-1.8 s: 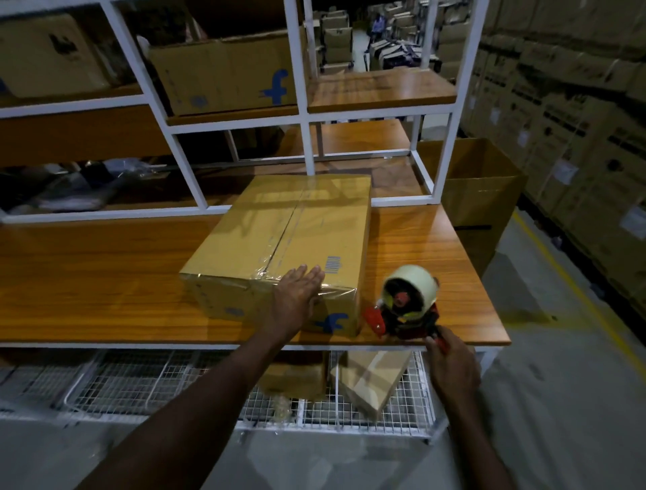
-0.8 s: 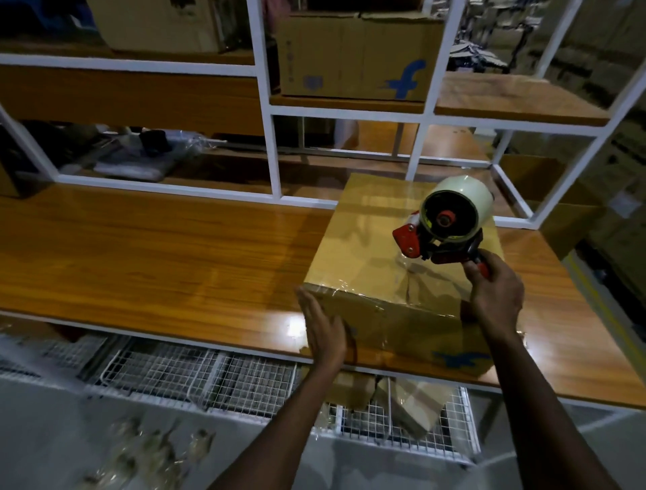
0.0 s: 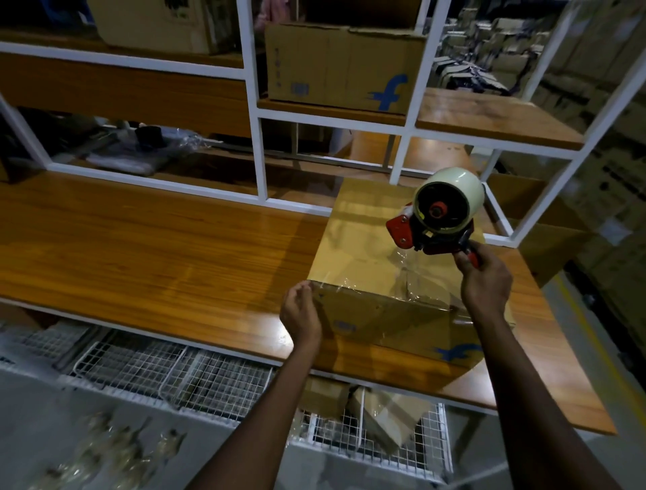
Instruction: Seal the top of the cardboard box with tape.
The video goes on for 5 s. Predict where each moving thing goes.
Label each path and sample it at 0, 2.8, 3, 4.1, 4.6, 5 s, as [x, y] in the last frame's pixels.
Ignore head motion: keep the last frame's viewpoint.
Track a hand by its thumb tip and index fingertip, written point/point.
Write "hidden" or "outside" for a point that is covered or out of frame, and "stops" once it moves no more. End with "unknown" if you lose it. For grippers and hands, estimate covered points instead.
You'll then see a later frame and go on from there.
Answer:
red tape dispenser: [438, 216] outside outside outside outside [642, 246]
left hand: [305, 285]/[311, 284] [481, 361]/[496, 358] [520, 322]/[534, 325] [511, 326]/[533, 322] [516, 333]/[523, 298] [501, 309]/[484, 264]
right hand: [460, 250]/[466, 238] outside outside outside outside outside

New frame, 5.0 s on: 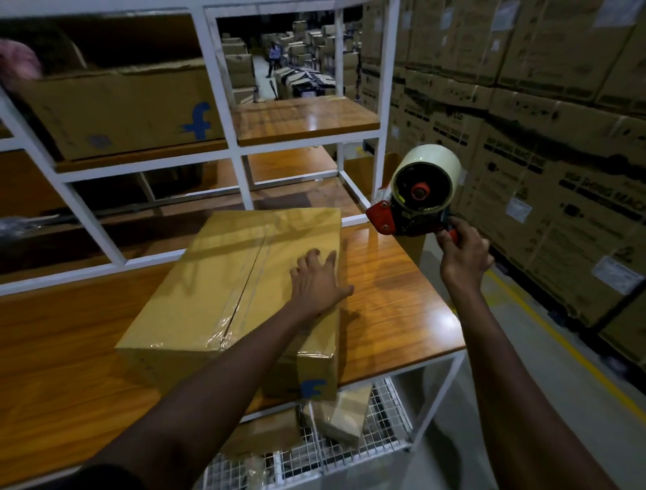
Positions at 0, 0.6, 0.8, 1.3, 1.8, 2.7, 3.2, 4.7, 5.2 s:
red tape dispenser: [418, 197] [373, 200] [370, 201] [374, 218] [288, 239] [240, 240] [193, 292] [193, 304] [202, 302]
taped cardboard box with blue logo: [252, 291] [253, 296] [245, 292] [254, 300] [252, 294] [260, 279] stops
left hand: [353, 287]/[330, 252] [283, 345]/[287, 310] [338, 318]/[319, 287] [311, 378]/[317, 322] [215, 348]/[219, 310] [150, 270]/[168, 254] [157, 323]/[153, 312] [140, 354]/[138, 348] [154, 355]/[152, 355]
right hand: [444, 231]/[449, 220] [401, 231]/[409, 218] [395, 233]/[401, 221] [395, 250]/[400, 237] [313, 267]/[319, 254] [260, 267]/[269, 252] [232, 306]/[232, 288] [223, 310]/[222, 293] [224, 309]/[231, 292]

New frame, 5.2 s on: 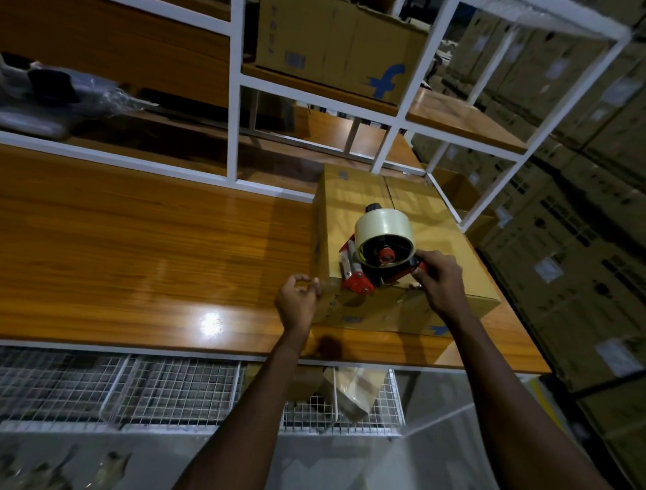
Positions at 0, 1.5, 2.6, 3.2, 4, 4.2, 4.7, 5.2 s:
red tape dispenser: [383, 253] [400, 256] [439, 263] [473, 268] [498, 276] [507, 283] [510, 290] [498, 308]
left hand: [314, 281]/[309, 280] [334, 296]/[335, 267] [369, 300]/[384, 274] [419, 305]/[426, 279] [426, 309]/[435, 281] [425, 310]/[432, 281] [453, 314]/[466, 285] [454, 314]/[465, 285]
right hand: [415, 267]/[410, 254] [435, 272]/[427, 256] [483, 275]/[469, 260] [513, 283]/[497, 269] [530, 295]/[523, 279] [536, 304]/[533, 288] [540, 313]/[529, 299] [532, 328]/[517, 315]

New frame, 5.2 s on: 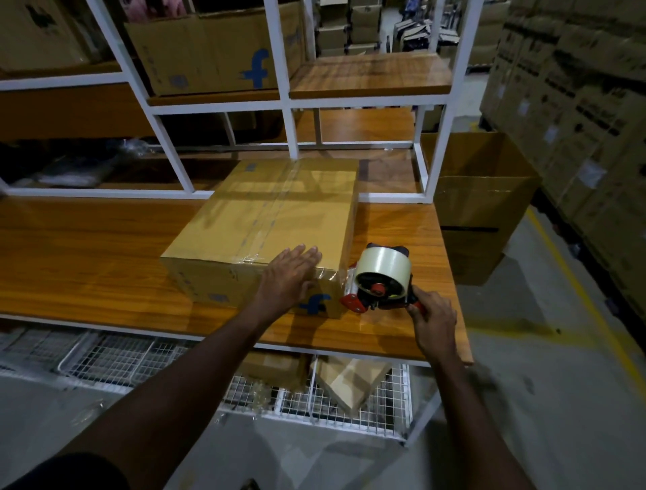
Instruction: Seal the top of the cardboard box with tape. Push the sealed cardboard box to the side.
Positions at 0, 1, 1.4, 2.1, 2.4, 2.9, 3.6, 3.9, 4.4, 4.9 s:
red tape dispenser: [382, 282] [399, 279] [406, 267] [397, 287] [398, 285] [404, 290] stops
left hand: [307, 290]/[316, 257] [289, 289]/[300, 256] [287, 288]/[299, 255] [289, 287]/[300, 254] [278, 279]/[279, 247] [121, 270]/[120, 250] [167, 287]/[153, 263] [147, 275]/[151, 261] [159, 262]/[155, 262] [161, 261]/[146, 259]
right hand: [410, 303]/[411, 289] [398, 310]/[418, 298] [427, 297]/[435, 290] [412, 310]/[417, 305] [386, 288]/[399, 283] [166, 251]/[179, 239] [166, 258]/[179, 245] [165, 258]/[177, 246] [166, 254]/[176, 246] [185, 263]/[183, 248]

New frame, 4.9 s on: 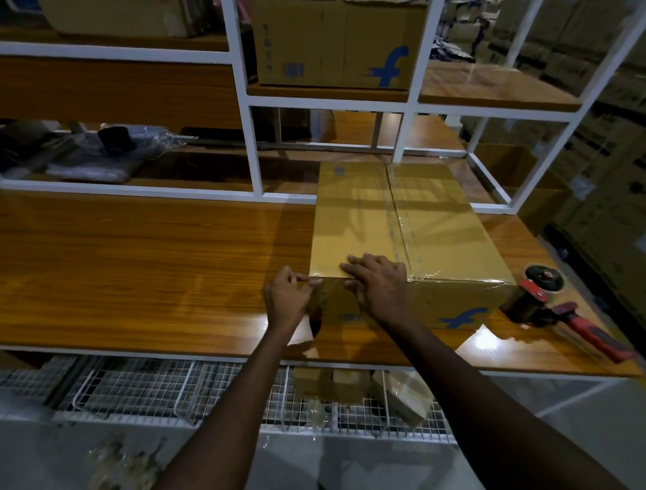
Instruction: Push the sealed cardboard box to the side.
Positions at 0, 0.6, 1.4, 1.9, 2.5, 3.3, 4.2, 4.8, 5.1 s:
taped cardboard box with blue logo: [401, 239] [401, 239] [401, 239] [401, 239] [401, 239] [401, 239] [405, 239] [202, 266] [77, 258]
left hand: [318, 280]/[301, 279] [351, 285]/[370, 247] [442, 283]/[435, 252] [463, 290]/[452, 260] [511, 292]/[482, 259] [501, 292]/[481, 257] [381, 278]/[373, 248] [260, 319]/[237, 284] [179, 300]/[160, 262]
right hand: [352, 282]/[344, 265] [394, 282]/[396, 266] [444, 283]/[447, 269] [482, 286]/[480, 271] [518, 293]/[504, 272] [531, 279]/[532, 259] [475, 283]/[478, 265] [290, 285]/[312, 239] [258, 297]/[275, 249]

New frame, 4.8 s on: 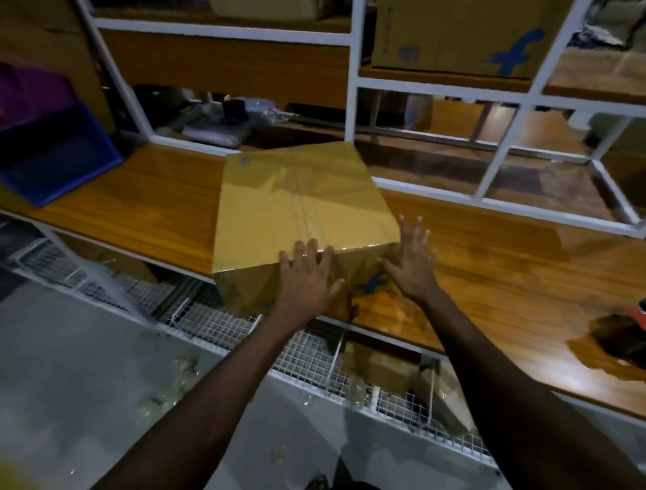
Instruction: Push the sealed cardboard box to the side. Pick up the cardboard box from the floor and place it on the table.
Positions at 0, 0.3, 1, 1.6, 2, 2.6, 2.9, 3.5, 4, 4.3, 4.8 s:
taped cardboard box with blue logo: [301, 222] [222, 201] [243, 207] stops
cardboard box with printed stripes: hidden hidden hidden outside outside outside outside outside [501, 305] [475, 293] [506, 265]
left hand: [340, 278]/[325, 245] [276, 248]/[265, 215] [521, 388]/[534, 329] outside outside outside outside outside [478, 308]/[449, 256] [525, 357]/[519, 293] [594, 336]/[591, 279]
right hand: [372, 254]/[399, 217] [341, 259]/[363, 220] [580, 423]/outside outside outside outside outside unknown

